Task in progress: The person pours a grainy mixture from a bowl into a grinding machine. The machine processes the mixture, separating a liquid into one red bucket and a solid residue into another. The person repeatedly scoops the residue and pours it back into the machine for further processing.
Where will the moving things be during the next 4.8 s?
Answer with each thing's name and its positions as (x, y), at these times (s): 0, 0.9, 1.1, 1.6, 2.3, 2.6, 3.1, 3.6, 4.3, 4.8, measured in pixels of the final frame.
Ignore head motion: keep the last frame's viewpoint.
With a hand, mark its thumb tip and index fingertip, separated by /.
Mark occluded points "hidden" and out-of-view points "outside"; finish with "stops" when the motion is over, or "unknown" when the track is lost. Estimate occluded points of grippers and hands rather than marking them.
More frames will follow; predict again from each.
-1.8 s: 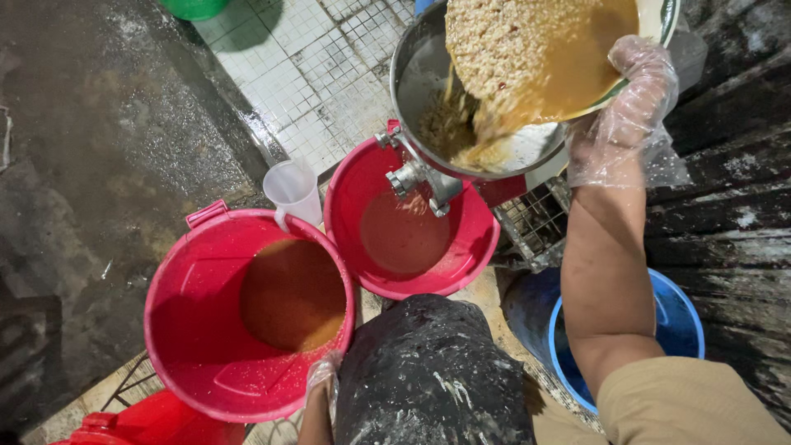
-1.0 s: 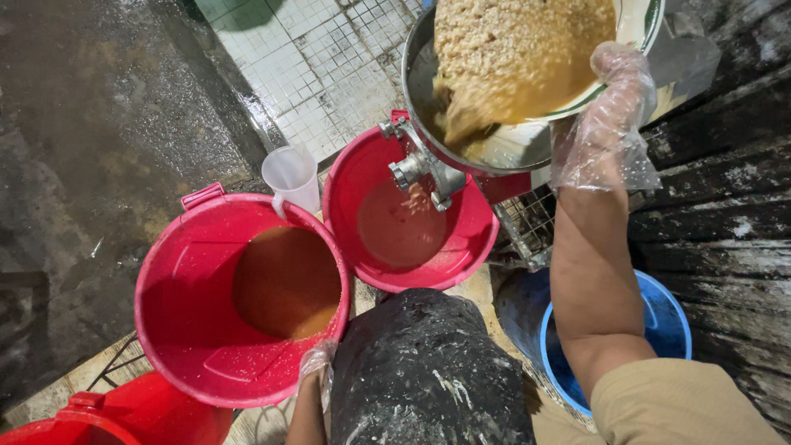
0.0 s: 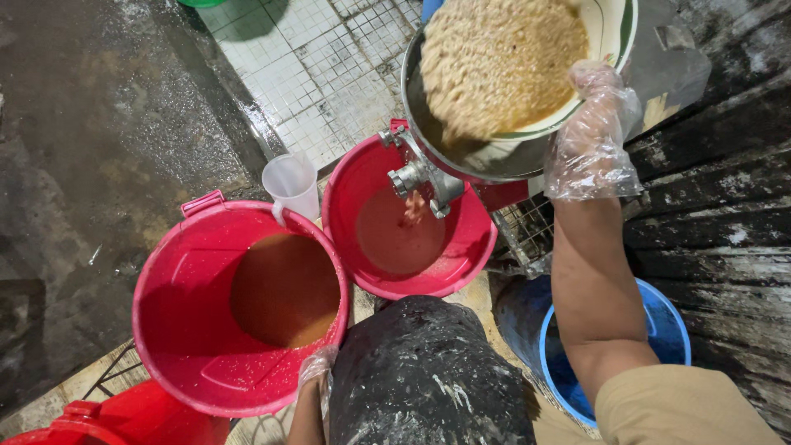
white bowl with green rim: (531, 49) (541, 45) (538, 47) (531, 47) (523, 56) (528, 55) (532, 50) (528, 43) (307, 301) (279, 257)
left hand: (335, 345)/(331, 353) (335, 347)/(333, 356) (337, 346)/(334, 353) (337, 347)/(335, 352) (337, 345)/(336, 352) (338, 345)/(335, 351) (336, 346)/(333, 351) (342, 352)/(342, 352) (283, 385)/(283, 381) (296, 405)/(291, 395)
right hand: (584, 75)/(577, 66) (594, 63)/(586, 55) (601, 61)/(587, 55) (586, 64)/(577, 58) (572, 65)/(574, 66) (577, 64)/(575, 64) (594, 66)/(599, 70) (567, 72)/(519, 23) (306, 286)/(306, 272) (280, 257)/(270, 246)

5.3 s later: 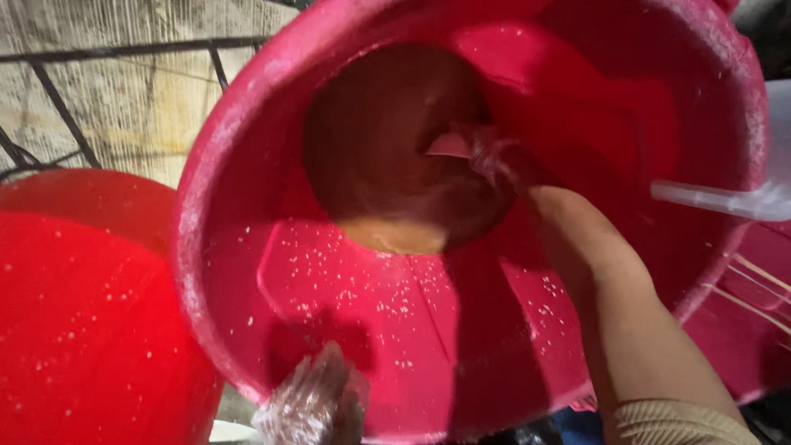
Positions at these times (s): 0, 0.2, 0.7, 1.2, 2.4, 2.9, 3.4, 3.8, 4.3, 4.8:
white bowl with green rim: (452, 146) (445, 186) (437, 361) outside outside outside outside outside outside outside
left hand: (348, 394)/(344, 372) (348, 373)/(343, 364) (313, 417)/(296, 385) unknown
right hand: (464, 160)/(446, 134) (460, 208)/(435, 186) (541, 376)/(493, 289) outside outside outside outside outside outside outside

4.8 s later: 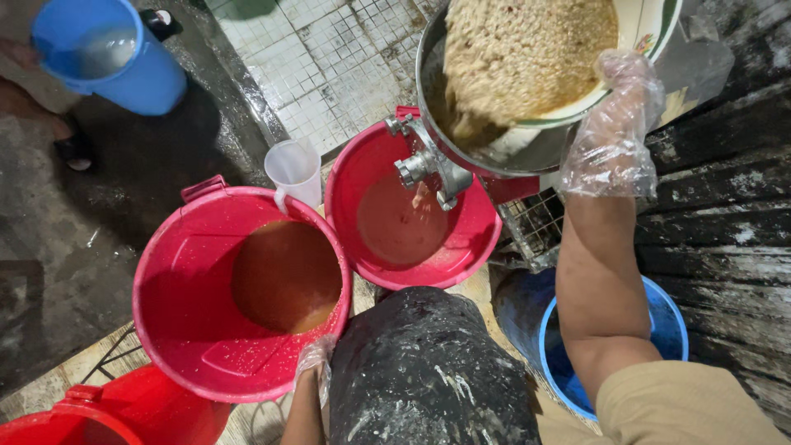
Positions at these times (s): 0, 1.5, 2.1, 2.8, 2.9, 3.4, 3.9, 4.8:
white bowl with green rim: (562, 37) (555, 52) (549, 49) (557, 47) (553, 51) (551, 48) (611, 27) (321, 282)
left hand: (332, 334)/(332, 340) (332, 336)/(332, 344) (334, 335)/(331, 340) (335, 336)/(332, 340) (336, 336)/(331, 340) (336, 335)/(333, 340) (339, 335)/(337, 338) (281, 366)/(280, 364)
right hand: (628, 55)/(614, 46) (623, 56)/(619, 47) (610, 52)/(607, 45) (611, 53)/(618, 31) (613, 49)/(608, 42) (618, 42)/(635, 22) (699, 40)/(677, 12) (335, 287)/(323, 256)

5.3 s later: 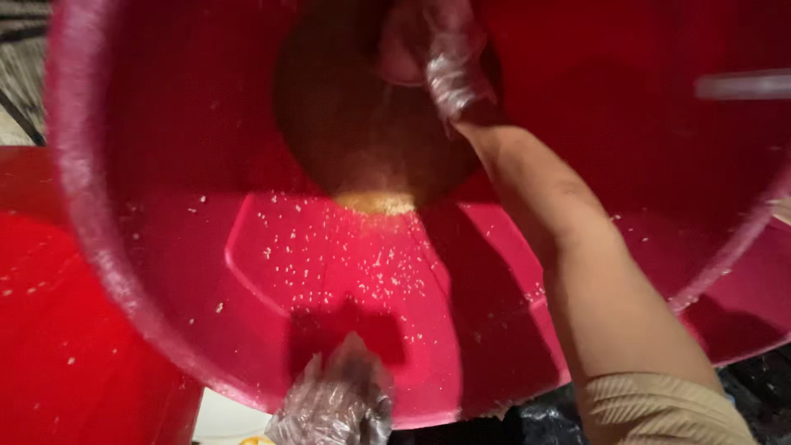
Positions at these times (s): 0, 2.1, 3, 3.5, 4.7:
white bowl with green rim: (410, 43) outside outside outside outside
left hand: (372, 372)/(366, 352) outside (420, 288)/(402, 265) (431, 283)/(403, 273) (423, 287)/(396, 282)
right hand: (448, 72)/(434, 30) outside outside outside outside

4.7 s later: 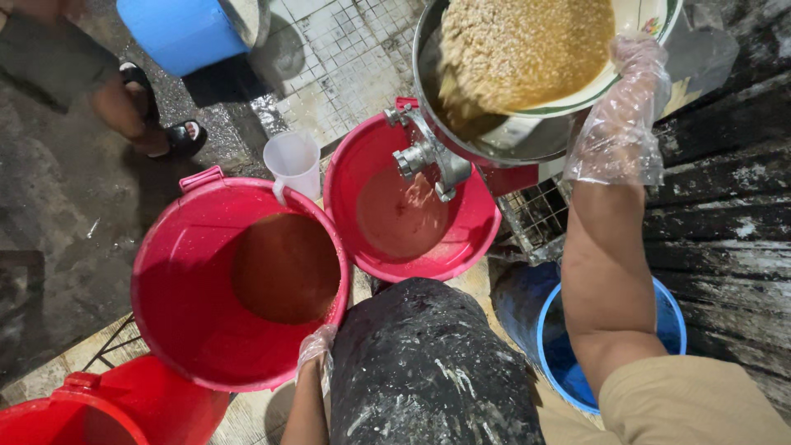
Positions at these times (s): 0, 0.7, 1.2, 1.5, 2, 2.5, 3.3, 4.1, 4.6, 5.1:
white bowl with green rim: (562, 31) (573, 45) (544, 56) (540, 52) (540, 50) (547, 44) (579, 26) (271, 234) (287, 240) (305, 238)
left hand: (332, 325)/(331, 336) (335, 326)/(332, 334) (336, 326)/(334, 333) (337, 323)/(332, 328) (337, 323)/(333, 327) (337, 323)/(334, 328) (342, 322)/(338, 326) (288, 344)/(291, 338) (284, 361)/(282, 359) (288, 366)/(287, 368)
right hand: (622, 40)/(626, 29) (641, 46)/(638, 32) (639, 45)/(631, 33) (642, 40)/(631, 30) (645, 37)/(630, 30) (638, 31)/(622, 29) (638, 31)/(649, 18) (311, 259)/(290, 212) (324, 247)/(304, 232) (321, 237)/(306, 225)

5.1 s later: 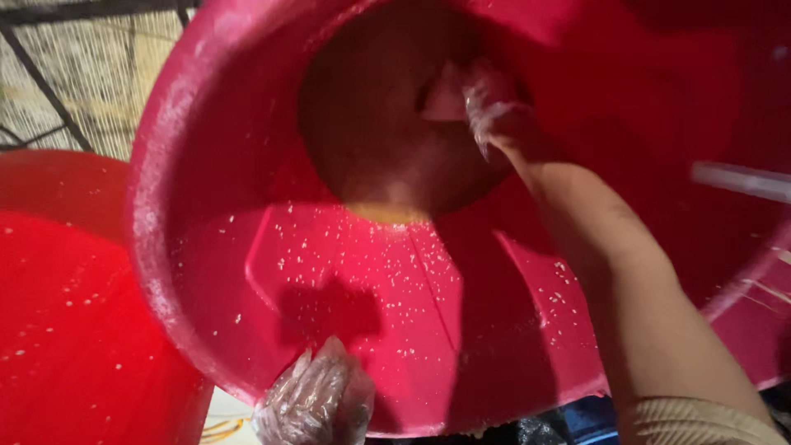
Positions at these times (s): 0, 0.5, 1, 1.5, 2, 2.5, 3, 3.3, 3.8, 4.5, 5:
white bowl with green rim: (447, 94) (435, 221) (537, 316) outside outside outside outside outside outside outside outside
left hand: (360, 376)/(354, 371) (351, 366)/(347, 353) outside/(347, 425) unknown
right hand: (474, 123)/(466, 74) (467, 205)/(444, 170) (658, 355)/(637, 299) outside outside outside outside outside outside outside outside

